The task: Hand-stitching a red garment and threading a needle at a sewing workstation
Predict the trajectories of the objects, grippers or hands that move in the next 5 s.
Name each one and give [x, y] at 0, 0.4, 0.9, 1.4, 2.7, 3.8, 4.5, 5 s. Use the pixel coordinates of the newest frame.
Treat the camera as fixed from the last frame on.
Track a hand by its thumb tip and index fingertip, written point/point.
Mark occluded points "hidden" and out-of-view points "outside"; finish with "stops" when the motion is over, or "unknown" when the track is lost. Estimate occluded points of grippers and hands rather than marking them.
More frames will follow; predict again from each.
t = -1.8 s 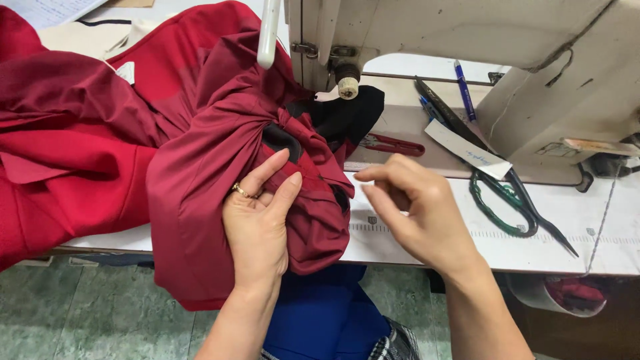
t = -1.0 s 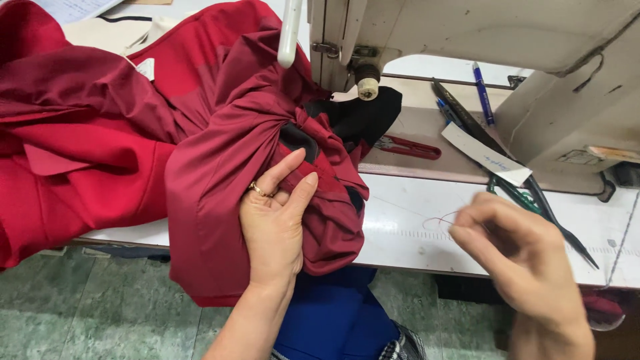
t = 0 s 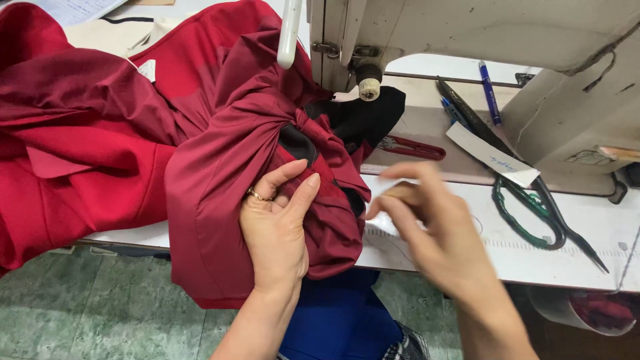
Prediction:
sewing needle with red thread: [368, 214] [333, 183] [336, 186] [337, 190] [539, 148] [335, 186] [419, 177] [353, 201]
left hand: [317, 178]/[301, 163] [320, 184]/[299, 164] [322, 187]/[300, 165] [319, 190]/[300, 166] [315, 189]/[307, 163] [307, 187]/[298, 165] [313, 187]/[297, 160] [316, 190]/[299, 158]
right hand: [387, 198]/[385, 183] [343, 192]/[339, 193] [348, 195]/[340, 195] [344, 198]/[338, 196] [541, 131]/[544, 143] [339, 191]/[338, 185] [433, 179]/[425, 173] [367, 200]/[363, 199]

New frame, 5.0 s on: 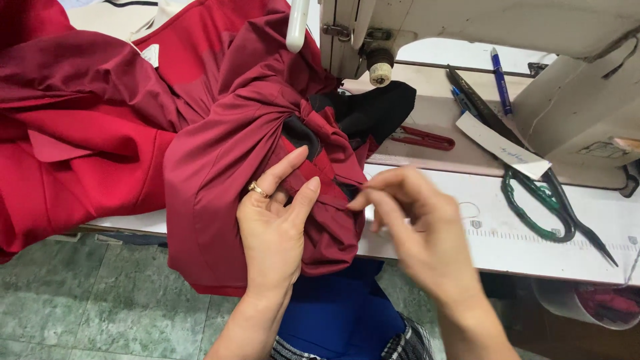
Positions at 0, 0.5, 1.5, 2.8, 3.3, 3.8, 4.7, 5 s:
sewing needle with red thread: [358, 194] [335, 190] [334, 192] [542, 181] hidden hidden [353, 225] [350, 203]
left hand: [320, 182]/[303, 150] [321, 183]/[304, 150] [323, 184]/[305, 150] [317, 182]/[289, 143] [319, 184]/[290, 145] [320, 185]/[293, 148] [326, 190]/[304, 161] [325, 193]/[303, 160]
right hand: [372, 193]/[368, 192] [345, 203]/[337, 200] [342, 202]/[334, 198] [544, 190]/[545, 198] unknown

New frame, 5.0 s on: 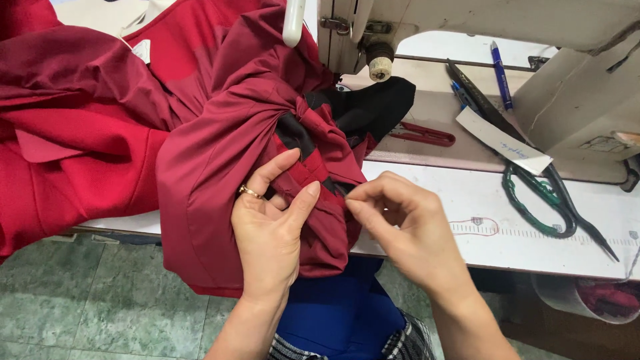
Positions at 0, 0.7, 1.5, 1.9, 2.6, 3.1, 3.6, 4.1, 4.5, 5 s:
sewing needle with red thread: [344, 196] [334, 193] [329, 193] [321, 183] [625, 130] [332, 186] [500, 149] [553, 163] [540, 161] [490, 174]
left hand: [319, 186]/[296, 153] [317, 185]/[294, 152] [317, 189]/[296, 154] [323, 191]/[303, 157] [308, 187]/[296, 152] [309, 188]/[296, 154] [307, 188]/[294, 154] [305, 188]/[290, 156] [319, 198]/[309, 167] [317, 198]/[309, 168]
right hand: [351, 203]/[348, 206] [342, 203]/[335, 201] [336, 200]/[334, 201] [326, 185]/[331, 183] [599, 134]/[595, 152] [340, 194]/[339, 187] [502, 153]/[499, 161] [559, 163]/[556, 175] [548, 159]/[539, 134] [501, 172]/[498, 128]

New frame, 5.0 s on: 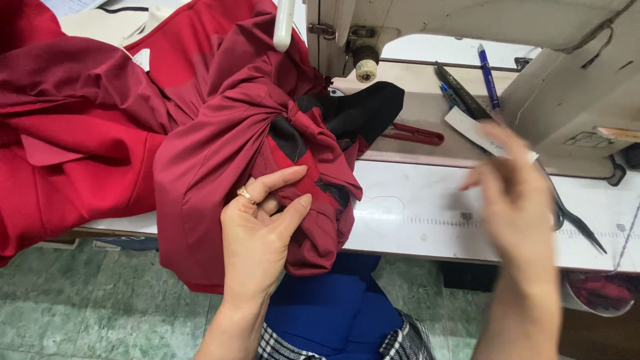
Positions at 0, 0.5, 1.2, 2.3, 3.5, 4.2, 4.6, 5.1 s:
sewing needle with red thread: [477, 172] [425, 185] [564, 168] [323, 203] stops
right hand: [487, 170]/[482, 128] [432, 179]/[433, 161] [559, 171]/[555, 174] [338, 216]/[326, 211] [340, 212]/[329, 211] [337, 212]/[327, 207] stops

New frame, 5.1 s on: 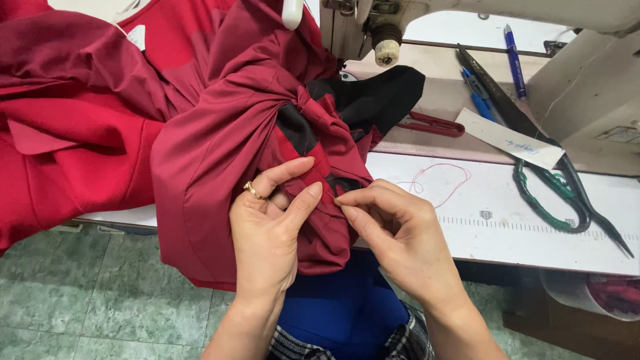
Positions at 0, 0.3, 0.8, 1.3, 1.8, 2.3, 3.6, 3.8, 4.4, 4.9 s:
red garment with dark red lining: [200, 125] [202, 126] [198, 126] [193, 130] [154, 129] [110, 137] [107, 142] [110, 143] [115, 143] [118, 142]
sewing needle with red thread: [333, 199] [332, 195] [325, 181] [319, 158] [313, 134] [307, 110] [278, 188] [316, 191] [428, 163] [289, 188]
left hand: [320, 188]/[308, 162] [324, 191]/[312, 163] [324, 187]/[312, 155] [314, 192]/[300, 161] [282, 188]/[262, 160] [265, 179]/[245, 152] [257, 184]/[235, 153] [255, 187]/[249, 166] [258, 187]/[239, 165] [261, 190]/[241, 165]
right hand: [345, 211]/[335, 205] [339, 203]/[340, 195] [335, 179]/[331, 180] [360, 103]/[362, 101] [308, 129]/[298, 117] [319, 115]/[315, 119] [283, 196]/[284, 185] [316, 196]/[323, 204] [429, 162]/[412, 140] [292, 186]/[269, 165]

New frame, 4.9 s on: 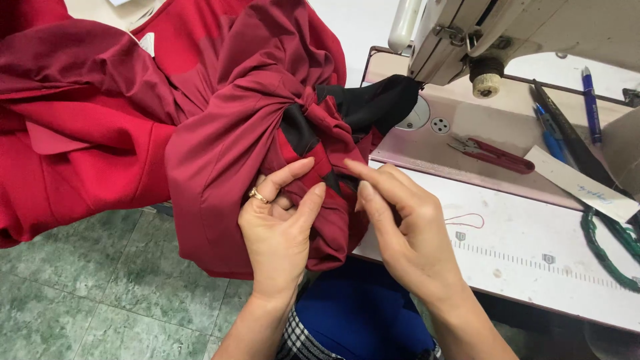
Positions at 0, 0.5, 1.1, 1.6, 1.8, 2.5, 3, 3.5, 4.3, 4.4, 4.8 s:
sewing needle with red thread: [359, 190] [360, 183] [340, 193] [338, 194] [336, 195] [335, 194] [329, 180] [525, 136] [362, 179] [423, 160] [502, 161]
right hand: [364, 188]/[342, 164] [370, 186]/[371, 171] [348, 201]/[344, 203] [344, 201]/[342, 203] [343, 201]/[340, 204] [340, 200]/[339, 202] [338, 183]/[337, 185] [525, 138]/[515, 149] [375, 179]/[375, 186] [428, 160]/[427, 170] [508, 167]/[511, 164]

